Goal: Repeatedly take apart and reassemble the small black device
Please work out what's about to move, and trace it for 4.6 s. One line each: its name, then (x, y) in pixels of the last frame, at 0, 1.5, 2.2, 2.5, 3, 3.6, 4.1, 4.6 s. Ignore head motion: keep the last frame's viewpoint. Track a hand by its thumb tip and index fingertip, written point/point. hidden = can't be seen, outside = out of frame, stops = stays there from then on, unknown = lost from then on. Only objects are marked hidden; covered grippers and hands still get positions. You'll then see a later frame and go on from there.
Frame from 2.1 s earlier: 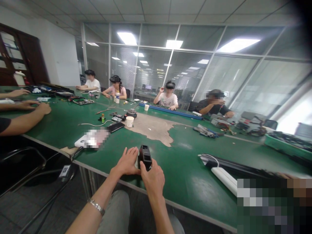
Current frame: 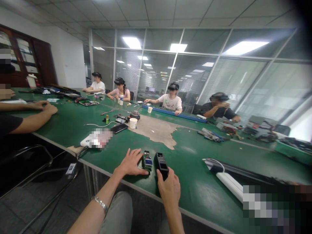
black plastic device cover: (161, 165) (147, 159) (161, 163) (160, 163) (155, 156) (149, 158) (147, 160) (151, 154)
right hand: (160, 171)/(167, 168) (147, 163)/(152, 159) (159, 167)/(168, 164) (159, 168)/(166, 165) (156, 161)/(160, 159) (148, 162)/(154, 160) (147, 166)/(153, 165) (151, 160)/(156, 157)

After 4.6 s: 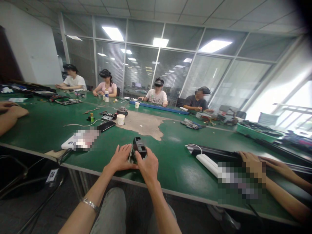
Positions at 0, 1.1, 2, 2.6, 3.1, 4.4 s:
black plastic device cover: (139, 147) (154, 155) (155, 155) (154, 153) (155, 153) (137, 155)
right hand: (140, 152)/(144, 148) (152, 159)/(159, 154) (153, 157)/(166, 151) (162, 156)/(167, 154) (155, 156)/(158, 152) (136, 160)/(144, 152)

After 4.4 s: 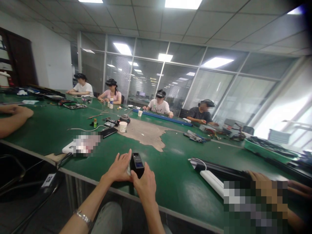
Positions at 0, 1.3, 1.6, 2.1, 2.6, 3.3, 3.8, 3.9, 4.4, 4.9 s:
black plastic device cover: (137, 164) (151, 165) (151, 161) (139, 158) (137, 164) (150, 156) (150, 163) (149, 163) (144, 158) (138, 159)
right hand: (136, 170)/(144, 162) (149, 169)/(159, 165) (151, 166)/(154, 164) (139, 162)/(142, 161) (136, 169)/(143, 163) (149, 162)/(154, 158) (148, 168)/(158, 163) (148, 169)/(158, 163) (145, 164)/(148, 160) (138, 165)/(140, 160)

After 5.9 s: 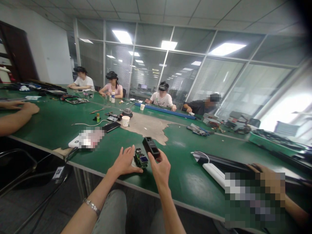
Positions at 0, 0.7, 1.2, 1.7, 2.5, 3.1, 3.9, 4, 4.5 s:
black plastic device cover: (151, 148) (155, 158) (156, 154) (147, 156) (145, 157) (156, 161) (148, 157) (147, 156) (145, 159)
left hand: (142, 172)/(136, 146) (144, 170)/(139, 149) (146, 172)/(142, 151) (145, 173)/(141, 152) (144, 176)/(139, 145) (148, 176)/(142, 151) (145, 179)/(141, 149) (145, 179)/(139, 146) (145, 181)/(138, 146)
right hand: (152, 154)/(156, 150) (155, 162)/(160, 159) (157, 160)/(161, 158) (148, 161)/(151, 159) (146, 162)/(150, 159) (155, 167)/(163, 161) (148, 162)/(152, 157) (147, 162)/(151, 157) (144, 164)/(149, 160)

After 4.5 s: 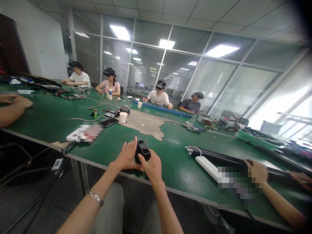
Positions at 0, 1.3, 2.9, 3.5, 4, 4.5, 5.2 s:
black plastic device cover: (143, 151) (155, 161) (146, 157) (142, 160) (141, 160) (150, 153) (153, 163)
left hand: (143, 170)/(136, 138) (144, 173)/(135, 144) stops
right hand: (142, 155)/(147, 151) (156, 164)/(159, 162) (145, 163)/(149, 162) (141, 166)/(146, 166) (138, 167)/(145, 166) (148, 159)/(155, 155) (152, 168)/(160, 163)

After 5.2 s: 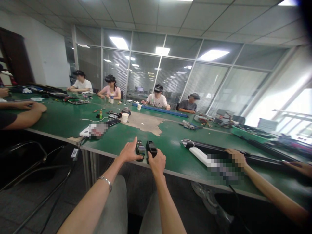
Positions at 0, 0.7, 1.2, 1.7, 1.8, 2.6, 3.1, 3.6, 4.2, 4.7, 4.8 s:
black plastic device cover: (152, 149) (141, 145) (141, 147) (151, 144) (152, 147) (143, 143) (140, 146) (141, 144) (153, 147) (152, 142) (148, 141)
left hand: (143, 158)/(137, 137) (140, 155)/(134, 136) (137, 158)/(136, 141) (141, 157)/(137, 143) (142, 157)/(137, 143) (140, 157)/(137, 145) (138, 156)/(136, 143) (139, 156)/(136, 141) stops
right hand: (151, 152)/(157, 149) (141, 148)/(145, 146) (139, 151)/(146, 148) (151, 146)/(155, 144) (152, 149)/(157, 147) (144, 144)/(149, 142) (140, 149)/(144, 145) (140, 146)/(146, 143) (152, 149)/(159, 147) (152, 145)/(157, 142) (149, 144)/(154, 141)

